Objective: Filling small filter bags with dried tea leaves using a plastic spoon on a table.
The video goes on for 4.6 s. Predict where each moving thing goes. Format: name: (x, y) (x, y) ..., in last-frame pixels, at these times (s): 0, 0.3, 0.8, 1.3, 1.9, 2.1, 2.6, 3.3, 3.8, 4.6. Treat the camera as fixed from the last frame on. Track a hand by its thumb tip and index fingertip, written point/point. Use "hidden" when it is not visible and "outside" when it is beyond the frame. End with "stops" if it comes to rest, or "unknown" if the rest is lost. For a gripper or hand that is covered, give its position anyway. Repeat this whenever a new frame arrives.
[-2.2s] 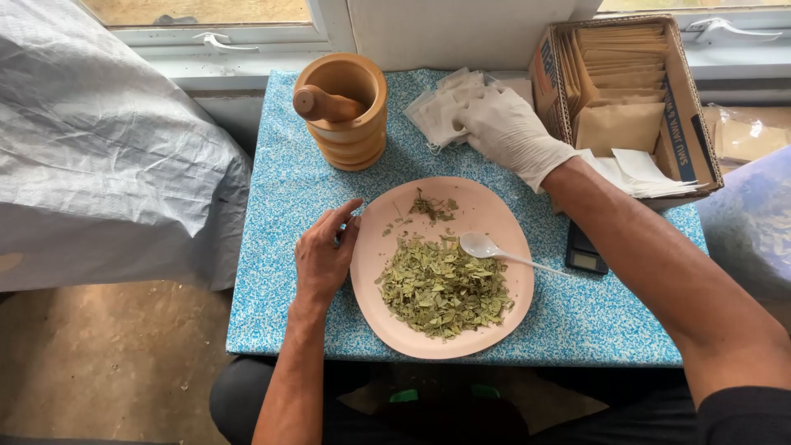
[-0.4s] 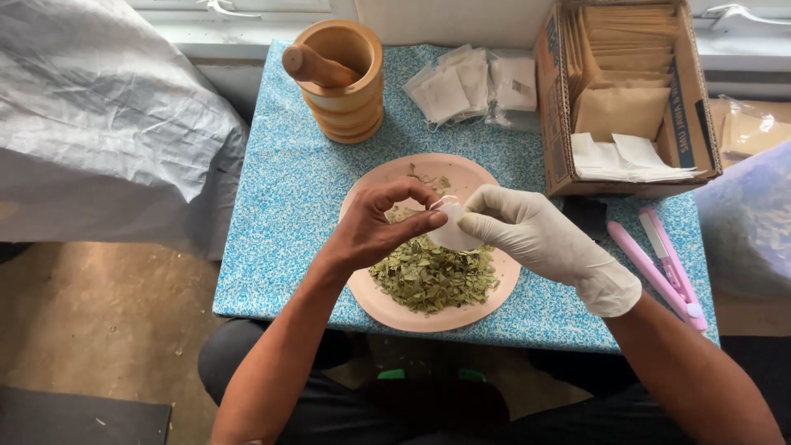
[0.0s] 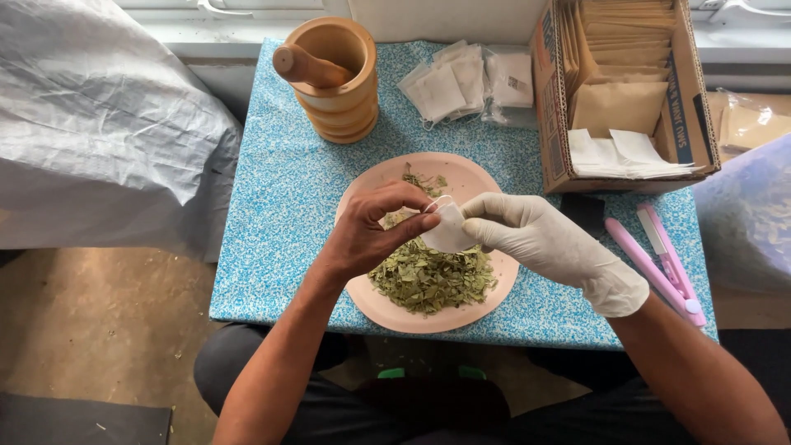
white filter bag with string: (447, 227) (451, 227) (461, 222) (449, 233) (445, 225) (446, 224) (436, 226) (430, 235) (437, 242) (433, 241)
left hand: (438, 219)/(438, 217) (443, 226)/(413, 157) (472, 258)/(455, 224) (456, 253)/(441, 240) (449, 239)/(437, 234) (450, 238)/(439, 235) (443, 240)/(425, 224) (459, 261)/(454, 202) (459, 267)/(445, 218) (452, 264)/(446, 220)
right hand: (453, 230)/(447, 228) (450, 241)/(453, 238) (453, 240)/(472, 246) (457, 227)/(463, 251) (465, 226)/(464, 226) (455, 241)/(458, 223) (454, 240)/(439, 218) (461, 236)/(446, 232) (457, 253)/(447, 251) (464, 256)/(436, 249)

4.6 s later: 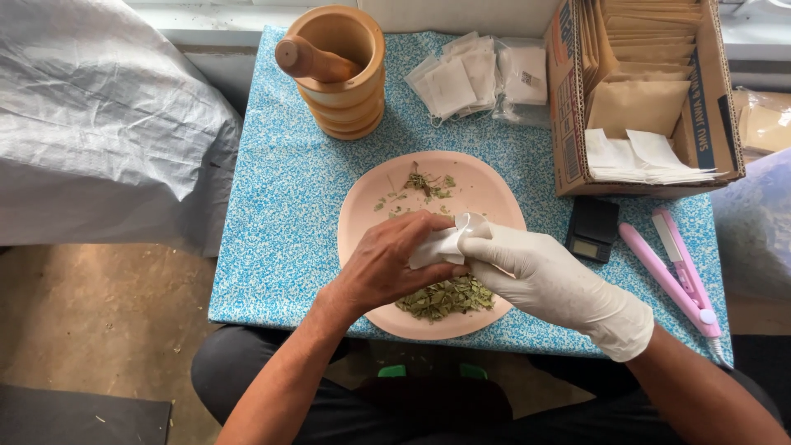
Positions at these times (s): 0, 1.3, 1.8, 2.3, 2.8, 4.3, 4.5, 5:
white filter bag with string: (441, 246) (435, 242) (448, 240) (447, 241) (399, 214) (381, 216) (379, 215) (385, 221)
white plastic spoon: hidden (473, 214) (480, 222) (487, 229) (493, 236) (509, 221) (536, 240) (526, 281)
left hand: (461, 271)/(455, 225) (463, 267)/(433, 217) (462, 263)/(456, 211) (464, 264)/(466, 206) (416, 234)/(412, 182) (397, 236)/(389, 192) (395, 235)/(387, 194) (399, 241)/(396, 200)
right hand: (474, 262)/(444, 255) (470, 276)/(466, 240) (473, 249)/(467, 246) (466, 248)/(452, 245) (518, 226)/(511, 217) (538, 217)/(551, 225) (565, 231)/(576, 231) (591, 265)/(575, 281)

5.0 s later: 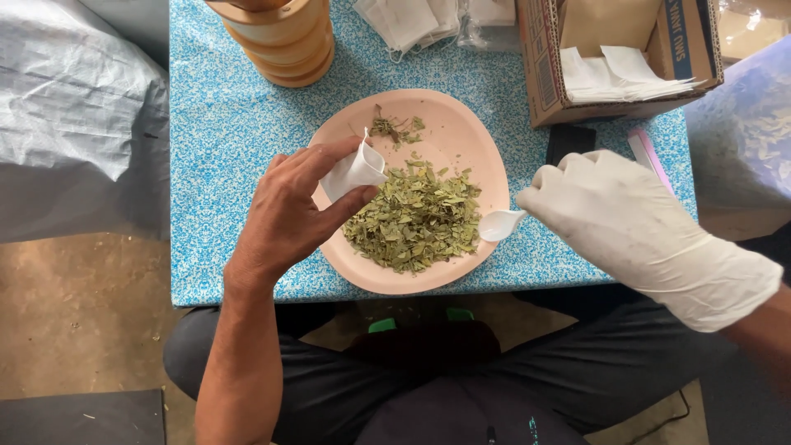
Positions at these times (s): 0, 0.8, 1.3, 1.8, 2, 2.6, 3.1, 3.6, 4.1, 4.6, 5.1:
white filter bag with string: (353, 172) (371, 181) (394, 196) (397, 199) (398, 199) (397, 198) (397, 199) (382, 186) (373, 184) (372, 181) (375, 196)
white plastic spoon: (510, 220) (489, 203) (497, 169) (467, 170) (458, 171) (421, 180) (423, 175) (503, 152) (499, 198) (491, 207) (502, 186)
left hand: (371, 192)/(363, 146) (389, 203)/(384, 153) (411, 221)/(408, 166) (415, 224)/(413, 168) (415, 224)/(411, 169) (400, 206)/(408, 172) (374, 200)/(385, 187) (367, 196)/(360, 186) (361, 183)/(339, 173) (360, 178)/(364, 167) (375, 190)/(372, 168)
right hand: (576, 195)/(560, 213) (517, 196)/(504, 192) (533, 166)/(518, 152) (501, 163)/(484, 151) (487, 164)/(476, 146) (470, 134)/(475, 176) (484, 134)/(467, 167) (541, 148)/(536, 137) (533, 194)/(527, 192) (522, 202)/(509, 199) (533, 184)/(519, 180)

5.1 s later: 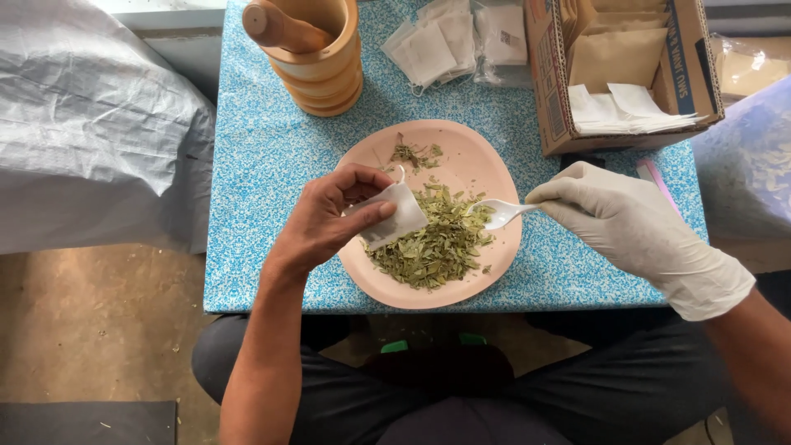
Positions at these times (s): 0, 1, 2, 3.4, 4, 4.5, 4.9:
white filter bag with string: (394, 215) (419, 217) (428, 225) (422, 221) (384, 203) (395, 232) (384, 215)
white plastic spoon: (512, 210) (490, 208) (473, 211) (450, 206) (529, 210) (490, 240) (496, 234)
left hand: (394, 210)/(392, 190) (416, 204)/(424, 199) (435, 253)/(439, 199) (442, 252)/(442, 240) (368, 182)/(422, 197) (363, 231)/(421, 215) (368, 224)/(422, 221)
right hand: (540, 209)/(528, 204) (528, 203)/(508, 197) (501, 209)/(486, 195) (517, 164)/(494, 192) (564, 212)/(555, 194) (515, 242)/(506, 230) (525, 232)/(512, 224)

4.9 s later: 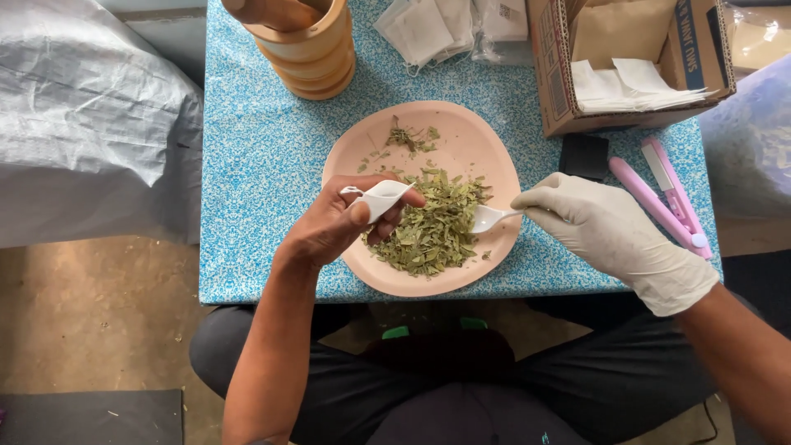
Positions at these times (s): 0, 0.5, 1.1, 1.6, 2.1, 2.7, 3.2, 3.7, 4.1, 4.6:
white filter bag with string: (381, 199) (388, 193) (403, 201) (406, 203) (409, 196) (379, 161) (406, 170) (427, 179) (437, 172) (437, 167)
white plastic spoon: (498, 218) (508, 207) (491, 188) (464, 186) (426, 183) (499, 163) (479, 198) (485, 215) stops
left hand: (364, 208)/(421, 205) (377, 205)/(416, 188) (423, 229)/(425, 184) (434, 233)/(430, 175) (418, 216)/(430, 163) (408, 185)/(386, 145) (436, 186)/(389, 145) (455, 191)/(406, 150) (415, 189)/(420, 161) (421, 182)/(433, 164)
right hand: (528, 215)/(514, 206) (543, 204)/(527, 200) (537, 187)/(513, 172) (501, 173)/(487, 167) (465, 145)/(489, 180) (539, 171)/(532, 149) (505, 212)/(498, 201) (469, 189)/(470, 162) (447, 162)/(437, 147) (437, 169)/(439, 156)

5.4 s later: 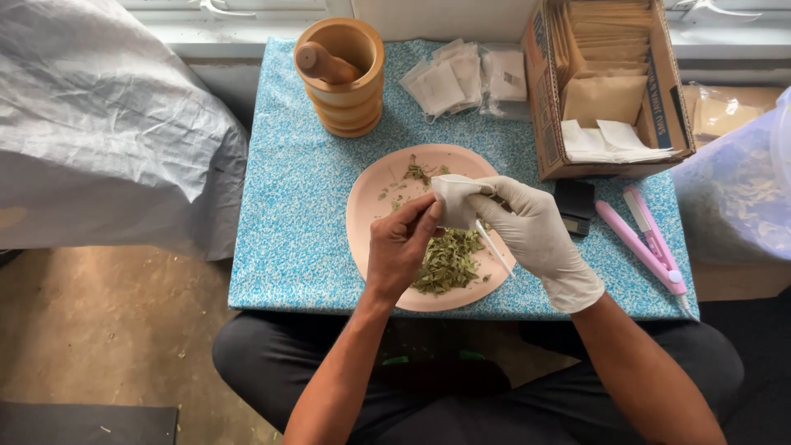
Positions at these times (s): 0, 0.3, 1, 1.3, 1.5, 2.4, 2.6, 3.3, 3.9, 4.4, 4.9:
white filter bag with string: (456, 200) (454, 202) (369, 190) (379, 211) (384, 218) (393, 223) (404, 231) (393, 229) (392, 222) (392, 224) (406, 230)
white plastic spoon: (489, 244) (489, 244) (478, 225) (479, 222) (484, 215) (485, 211) (489, 204) (494, 208) (515, 271) (481, 256) (498, 239)
left hand: (434, 208)/(439, 195) (437, 206)/(434, 200) (348, 180)/(354, 168) (372, 197)/(377, 180) (384, 208)/(369, 187) (405, 241)/(399, 210) (406, 240)/(401, 211) (384, 224)/(387, 218) (381, 218)/(387, 212) (377, 221)/(382, 215) (394, 229)/(395, 219)
right hand: (466, 196)/(462, 189) (483, 218)/(472, 171) (492, 235)/(500, 230) (484, 238)/(500, 236) (504, 220)/(516, 217) (508, 203)/(502, 203) (514, 197)/(504, 198) (518, 204)/(514, 200) (537, 269)/(544, 263) (500, 256)/(496, 250) (526, 237)/(518, 232)

